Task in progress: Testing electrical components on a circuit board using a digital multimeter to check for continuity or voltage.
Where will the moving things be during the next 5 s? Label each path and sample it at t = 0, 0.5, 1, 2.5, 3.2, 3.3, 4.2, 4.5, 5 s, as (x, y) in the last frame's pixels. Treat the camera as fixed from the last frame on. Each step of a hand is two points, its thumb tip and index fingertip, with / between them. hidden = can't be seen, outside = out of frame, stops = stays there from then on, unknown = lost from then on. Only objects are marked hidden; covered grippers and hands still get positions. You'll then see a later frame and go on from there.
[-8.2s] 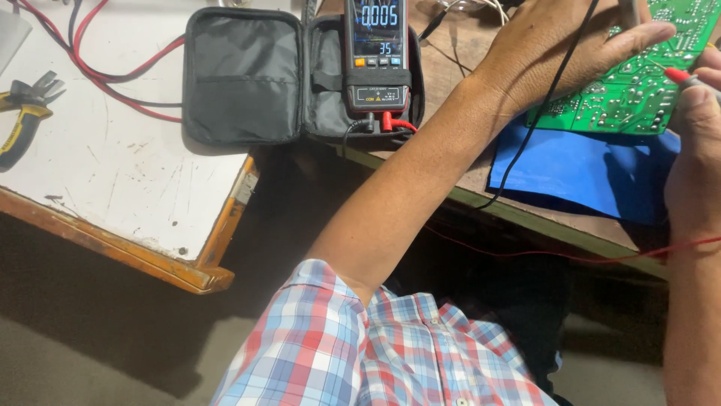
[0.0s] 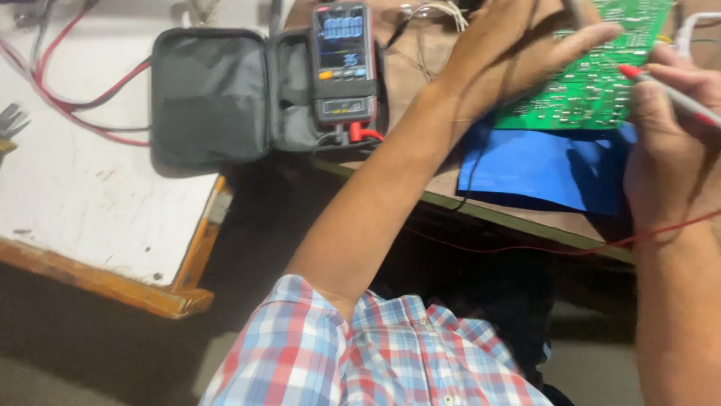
red-tipped multimeter probe: (680, 99) (679, 115) (674, 118) outside outside outside outside outside outside
gray multimeter probe with black lead: (577, 11) (544, 22) (536, 26) (532, 19) (527, 21) (524, 19) (532, 15) stops
left hand: (618, 29)/(584, 30) (600, 41)/(583, 49) (594, 41)/(578, 43) (587, 40)/(572, 44) (586, 43)/(579, 14) (586, 42)/(576, 20) (605, 28)/(580, 28) stops
right hand: (642, 85)/(649, 74) (634, 90)/(637, 76) (628, 92)/(631, 78) outside/(720, 4) (679, 55)/(668, 47) (679, 51)/(668, 44) (674, 56)/(664, 49) (673, 55)/(663, 50) (668, 62)/(658, 53)

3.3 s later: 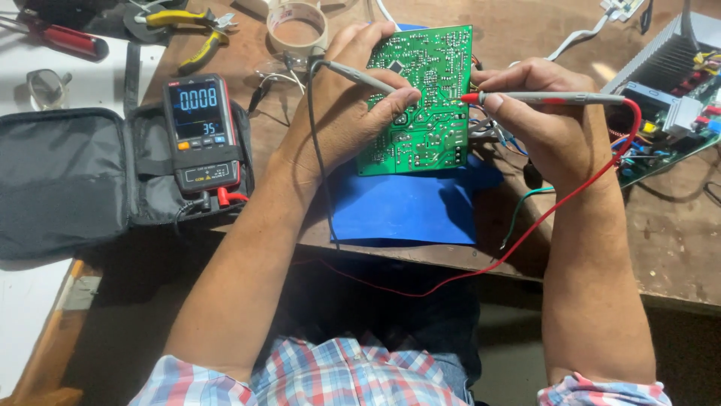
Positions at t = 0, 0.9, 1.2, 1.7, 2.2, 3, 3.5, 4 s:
right hand: (485, 99)/(480, 91) (482, 103)/(479, 96) (482, 102)/(478, 96) (482, 107)/(475, 99) (483, 105)/(477, 95) (473, 103)/(471, 97) stops

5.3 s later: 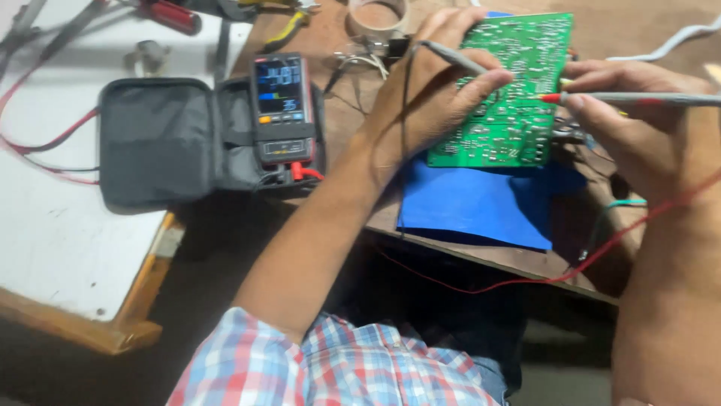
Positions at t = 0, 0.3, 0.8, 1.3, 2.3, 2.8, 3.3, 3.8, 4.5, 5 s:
red-tipped multimeter probe: (640, 99) (589, 91) stops
right hand: (565, 95)/(570, 87) (585, 91)/(573, 79) (583, 86)/(566, 68) (581, 89)/(566, 73) (580, 91)/(571, 75) (579, 92)/(573, 80) (577, 90)/(568, 83) (576, 90)/(567, 83) (576, 90)/(564, 83) (577, 90)/(567, 78)

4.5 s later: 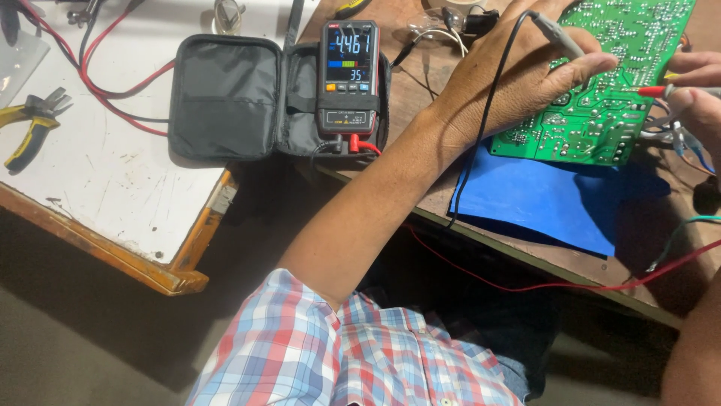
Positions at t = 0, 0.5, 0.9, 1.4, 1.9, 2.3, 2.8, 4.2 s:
red-tipped multimeter probe: (693, 92) (693, 92) (692, 92) (692, 92) (692, 91) (692, 91) (691, 90) outside
right hand: (672, 89)/(656, 80) (675, 89)/(661, 75) (673, 91)/(663, 76) (678, 91)/(664, 80) (673, 90)/(661, 75) (675, 90)/(665, 79) (678, 89)/(668, 72) (667, 95)/(667, 89)

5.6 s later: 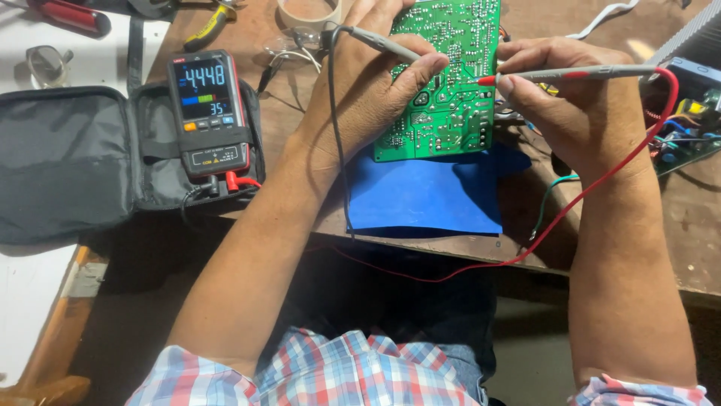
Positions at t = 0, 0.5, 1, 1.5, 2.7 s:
red-tipped multimeter probe: (567, 74) (553, 71) (541, 68) (567, 69) (524, 183)
gray multimeter probe with black lead: (388, 46) (403, 37) (393, 38) (387, 42) (356, 172)
left hand: (445, 56)/(435, 60) (443, 57)/(441, 56) (439, 57)/(437, 61) (446, 52)/(437, 55) (333, 139)/(342, 143)

